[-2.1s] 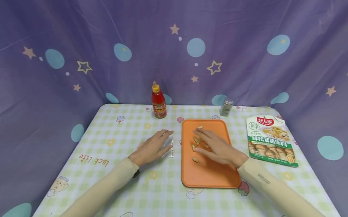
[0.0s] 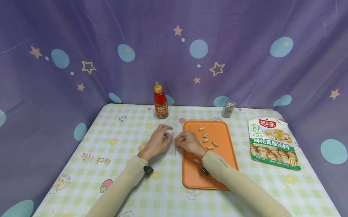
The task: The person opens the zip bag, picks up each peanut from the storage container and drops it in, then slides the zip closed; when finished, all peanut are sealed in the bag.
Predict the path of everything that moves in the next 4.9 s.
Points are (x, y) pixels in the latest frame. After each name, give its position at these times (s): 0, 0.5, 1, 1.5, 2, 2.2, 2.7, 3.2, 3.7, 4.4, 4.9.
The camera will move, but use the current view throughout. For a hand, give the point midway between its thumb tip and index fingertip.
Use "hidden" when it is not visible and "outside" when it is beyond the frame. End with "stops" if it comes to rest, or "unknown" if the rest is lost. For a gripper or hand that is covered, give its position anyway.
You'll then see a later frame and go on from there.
left hand: (169, 133) (169, 141) (167, 140) (169, 141) (165, 140) (163, 139) (170, 137) (175, 138) stops

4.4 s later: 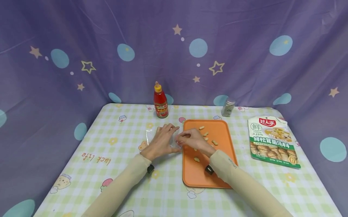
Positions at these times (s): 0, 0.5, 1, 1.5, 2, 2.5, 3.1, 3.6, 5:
peanut in shell: (215, 143) (215, 143) (215, 143) (215, 143) (215, 143) (215, 143) (215, 143) (215, 143) (204, 137)
right hand: (172, 138) (175, 139) (176, 136) (175, 136) (177, 134) (179, 138) (190, 132) (207, 134) (201, 138)

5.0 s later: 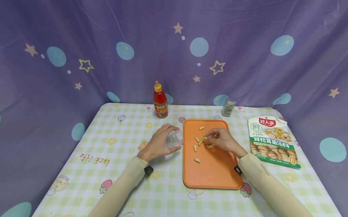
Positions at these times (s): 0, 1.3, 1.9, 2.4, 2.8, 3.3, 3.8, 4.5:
peanut in shell: (205, 137) (181, 137) hidden hidden hidden hidden hidden hidden
peanut in shell: (210, 146) (210, 146) (210, 146) (210, 146) (210, 147) (209, 148) (203, 142) (184, 137)
right hand: (202, 138) (179, 137) (187, 136) (202, 139) (205, 146) (205, 149) (200, 143) (180, 137)

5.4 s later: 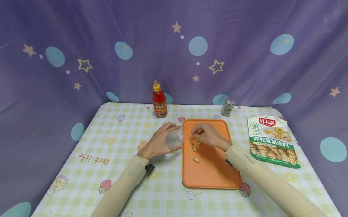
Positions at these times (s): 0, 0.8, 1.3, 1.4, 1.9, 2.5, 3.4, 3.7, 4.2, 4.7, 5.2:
peanut in shell: hidden (205, 139) (205, 139) (205, 138) (194, 137) (182, 137) hidden hidden hidden hidden hidden
peanut in shell: (205, 134) (205, 134) (205, 134) (205, 134) (205, 134) (205, 134) (205, 134) (205, 134) (204, 134) (204, 136) (192, 137)
right hand: (188, 135) (202, 139) (202, 140) (202, 139) (191, 138) (179, 138) (191, 132) (196, 129) (200, 135) (201, 137) (189, 138)

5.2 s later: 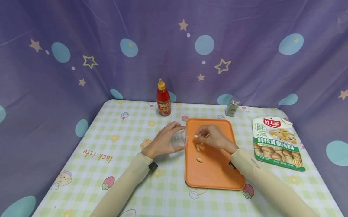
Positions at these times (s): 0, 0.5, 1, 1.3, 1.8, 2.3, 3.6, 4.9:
peanut in shell: (196, 136) (186, 137) (183, 138) hidden hidden hidden hidden hidden
peanut in shell: (205, 127) (205, 127) (205, 127) (205, 127) (205, 127) (204, 128) (202, 132) (184, 139)
right hand: (193, 137) (183, 138) (180, 140) (181, 139) (192, 132) (201, 126) (199, 134) (181, 141)

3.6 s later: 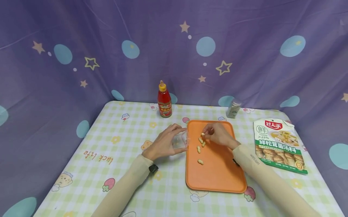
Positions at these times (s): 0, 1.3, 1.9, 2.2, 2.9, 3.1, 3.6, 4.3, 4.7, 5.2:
peanut in shell: (203, 134) (185, 141) hidden hidden hidden hidden hidden hidden hidden hidden
peanut in shell: (204, 144) (204, 144) (204, 144) (204, 144) (204, 143) (204, 145) (202, 146) (197, 141) (188, 139) (185, 139)
right hand: (200, 135) (182, 142) (189, 136) (196, 136) (199, 143) (200, 145) (198, 147) (193, 143) (184, 139) (181, 141)

